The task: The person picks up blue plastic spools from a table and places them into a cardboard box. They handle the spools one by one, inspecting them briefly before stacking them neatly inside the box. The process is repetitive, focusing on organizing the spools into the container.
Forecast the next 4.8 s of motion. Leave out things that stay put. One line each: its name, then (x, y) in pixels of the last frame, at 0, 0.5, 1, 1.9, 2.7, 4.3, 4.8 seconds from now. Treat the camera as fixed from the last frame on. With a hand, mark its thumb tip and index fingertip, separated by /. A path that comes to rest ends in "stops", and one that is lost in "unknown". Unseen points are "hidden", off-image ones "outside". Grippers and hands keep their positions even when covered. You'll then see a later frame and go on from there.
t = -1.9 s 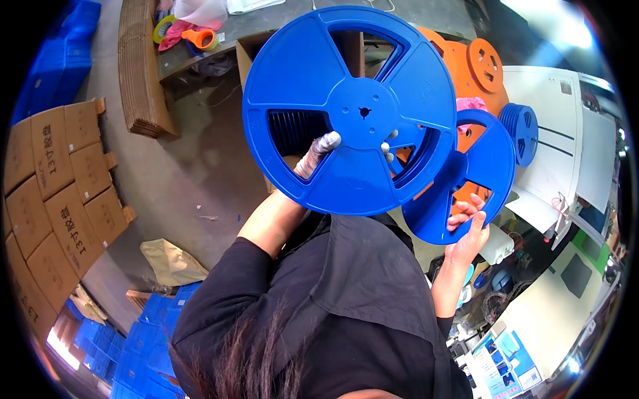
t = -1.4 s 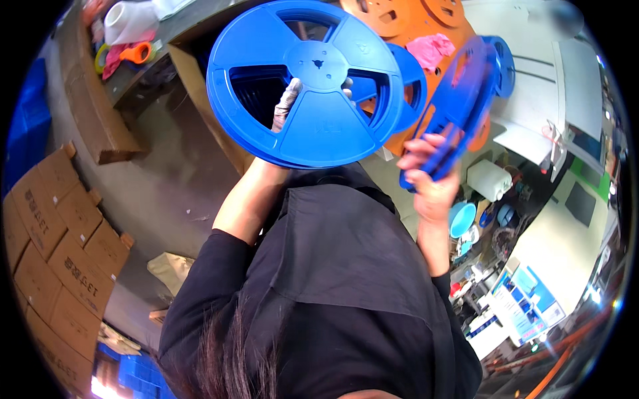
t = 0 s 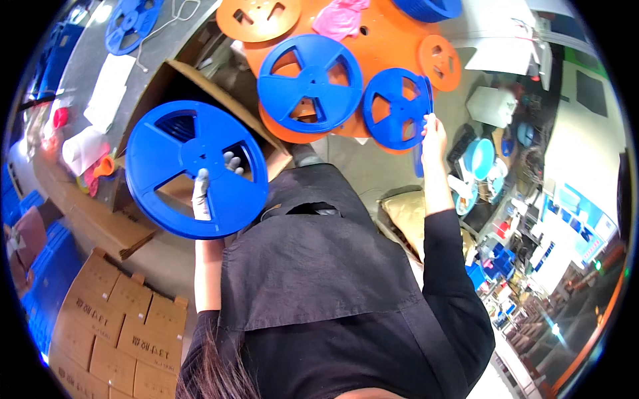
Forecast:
blue plastic spool: (198, 168) (177, 178) (171, 192) (215, 168) (218, 158) hidden hidden
blue plastic spool: (424, 125) (342, 102) (299, 97) (217, 156) (220, 145) hidden hidden
left hand: (202, 168)/(222, 153) (176, 185)/(197, 156) (171, 196)/(189, 167) (208, 188)/(252, 143) (191, 160)/(233, 127) (198, 198)/(194, 193) (225, 207)/(225, 200)
right hand: (431, 116)/(426, 117) (440, 139)/(418, 133) (414, 110)/(386, 109) (276, 187)/(268, 147) (302, 123)/(300, 94) (314, 146)/(318, 123) (319, 133)/(315, 120)

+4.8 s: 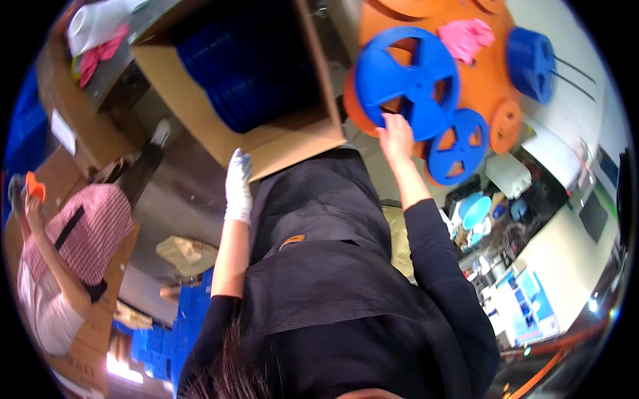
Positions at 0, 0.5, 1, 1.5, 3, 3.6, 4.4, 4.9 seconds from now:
blue plastic spool: (407, 83) (434, 110) (404, 111) (394, 143) (429, 114) (410, 135) (291, 125) (271, 115)
left hand: (237, 161)/(238, 151) (254, 131)/(259, 120) (256, 76)/(274, 65) (235, 82)/(266, 59) (236, 100)/(219, 68) (375, 186)/(364, 99) (246, 156)/(347, 144) (234, 124)/(307, 107)
right hand: (380, 130)/(385, 116) (385, 180)/(388, 164) (374, 216)/(373, 211) (388, 243)/(411, 216) (505, 194)/(497, 181) (469, 292)/(432, 207) (484, 202)/(473, 166) (459, 176)/(446, 150)

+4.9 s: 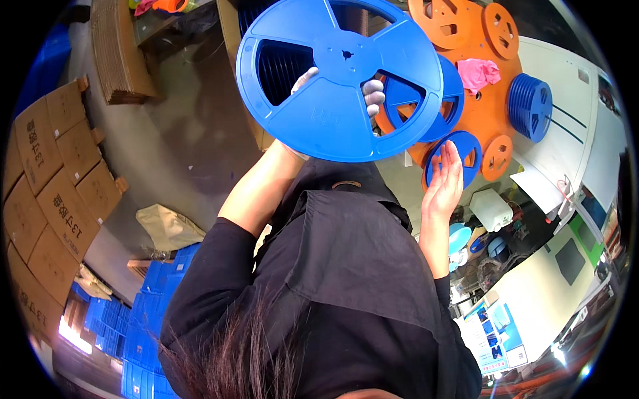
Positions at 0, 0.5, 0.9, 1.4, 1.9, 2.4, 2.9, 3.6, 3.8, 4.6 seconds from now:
blue plastic spool: (453, 162) (453, 162) (453, 162) (453, 162) (453, 162) (455, 163) (465, 181) (309, 326) (282, 322) (277, 282)
blue plastic spool: (340, 74) (243, 87) (237, 52) (250, 32) hidden hidden hidden hidden hidden hidden
left hand: (315, 68)/(372, 75) (249, 86)/(259, 87) (239, 51)/(243, 54) (227, 62)/(223, 51) (247, 116)/(224, 102) (260, 141)/(241, 124) (298, 125)/(296, 97) (325, 106)/(331, 106) (336, 128)/(340, 130) (315, 160)/(320, 150)
right hand: (462, 161)/(452, 143) (425, 147)/(417, 137) (403, 145)/(396, 138) (395, 143)/(391, 137) (404, 170)/(422, 167) (411, 170)/(436, 165) (430, 188)/(441, 183) (272, 317)/(271, 319) (256, 308)/(255, 310) (260, 272)/(259, 269)

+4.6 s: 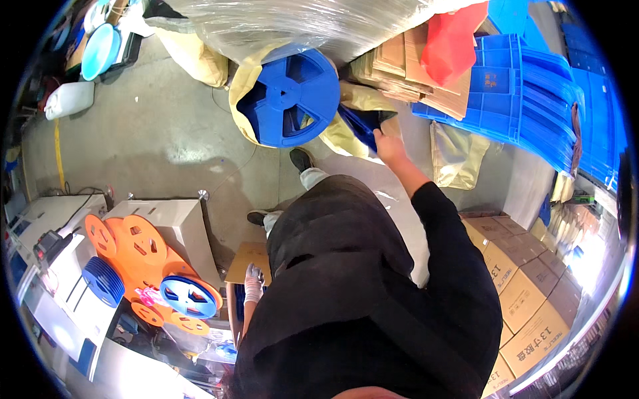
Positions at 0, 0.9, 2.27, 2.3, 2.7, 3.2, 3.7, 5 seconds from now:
blue plastic spool: (189, 296) (189, 296) (146, 304) (146, 304) (163, 303) (165, 289) (180, 284) (179, 311)
blue plastic spool: hidden hidden (187, 290) (186, 289) (194, 285) (188, 337) (186, 311) (181, 318)
left hand: (257, 267)/(251, 260) (285, 256)/(276, 248) (207, 290)/(222, 288) (206, 289)/(223, 288) (218, 283)/(228, 286) (202, 332)/(199, 338) (207, 320)/(193, 325) (232, 325)/(225, 333)
right hand: (383, 131)/(383, 128) (344, 154)/(340, 145) (166, 298)/(157, 296) (163, 297)/(155, 296) (140, 300)/(140, 294) (139, 286)/(148, 283) (149, 280)/(158, 273) (205, 311)/(194, 317)

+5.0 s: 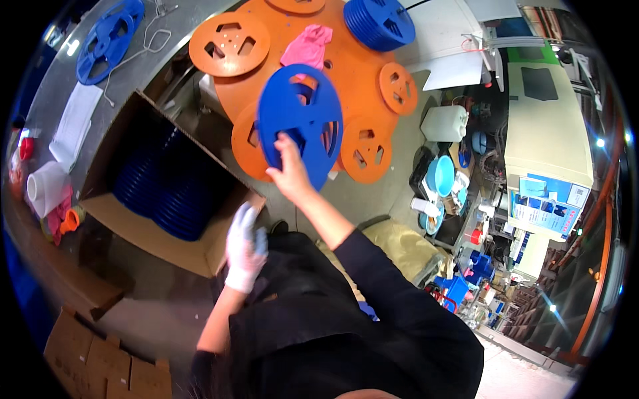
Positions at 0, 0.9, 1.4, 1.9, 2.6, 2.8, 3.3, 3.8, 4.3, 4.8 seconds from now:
blue plastic spool: (303, 130) (283, 139) stops
blue plastic spool: (298, 126) (272, 136) (272, 136) (272, 136) (272, 136) (272, 136) (272, 136) (276, 141) (257, 166) (203, 231)
open cardboard box: (168, 186) (166, 196) (195, 227) (205, 236) (206, 230) (205, 230) (206, 231) (199, 223) (197, 240) (197, 240)
left hand: (259, 231)/(253, 209) (190, 260)/(185, 256) (217, 290)/(211, 285) (221, 306)/(214, 296) (220, 298)/(215, 295) (220, 297)/(215, 294) (220, 299)/(216, 296) (218, 298)/(210, 294) (221, 296)/(199, 297) (163, 264)/(167, 249)
right hand: (271, 170)/(279, 144) (239, 196)/(246, 173) (270, 221)/(272, 209) (289, 234)/(290, 226) (277, 236)/(282, 231) (277, 236)/(283, 231) (276, 237)/(283, 233) (279, 180)/(276, 161) (273, 216)/(264, 207) (255, 273)/(240, 269)

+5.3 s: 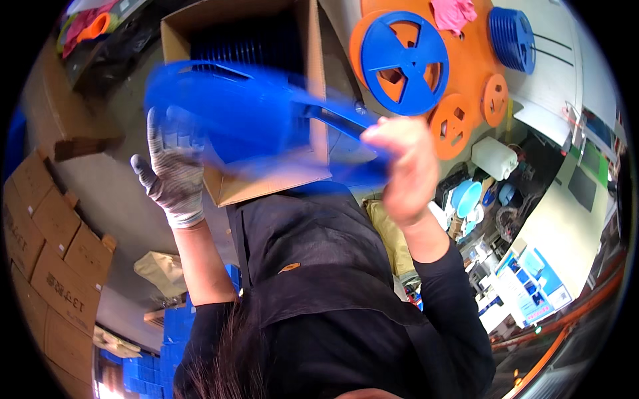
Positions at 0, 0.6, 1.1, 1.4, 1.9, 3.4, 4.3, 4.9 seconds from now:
blue plastic spool: (272, 125) (270, 125) (277, 100) (275, 105) (271, 112) (280, 115) (269, 135) (210, 144)
left hand: (143, 151)/(163, 113) (172, 166)/(178, 146) (173, 176)/(179, 155) (175, 179)/(180, 158) (286, 161)/(238, 129) (270, 126)/(235, 109) (253, 180)/(231, 145) (218, 161)/(235, 132)
right hand: (379, 148)/(368, 129) (369, 113)/(353, 115) (364, 96)/(348, 96) (365, 99)/(349, 97) (356, 116)/(343, 114) (373, 124)/(343, 122) (372, 121)/(339, 127) (234, 213)/(223, 154)

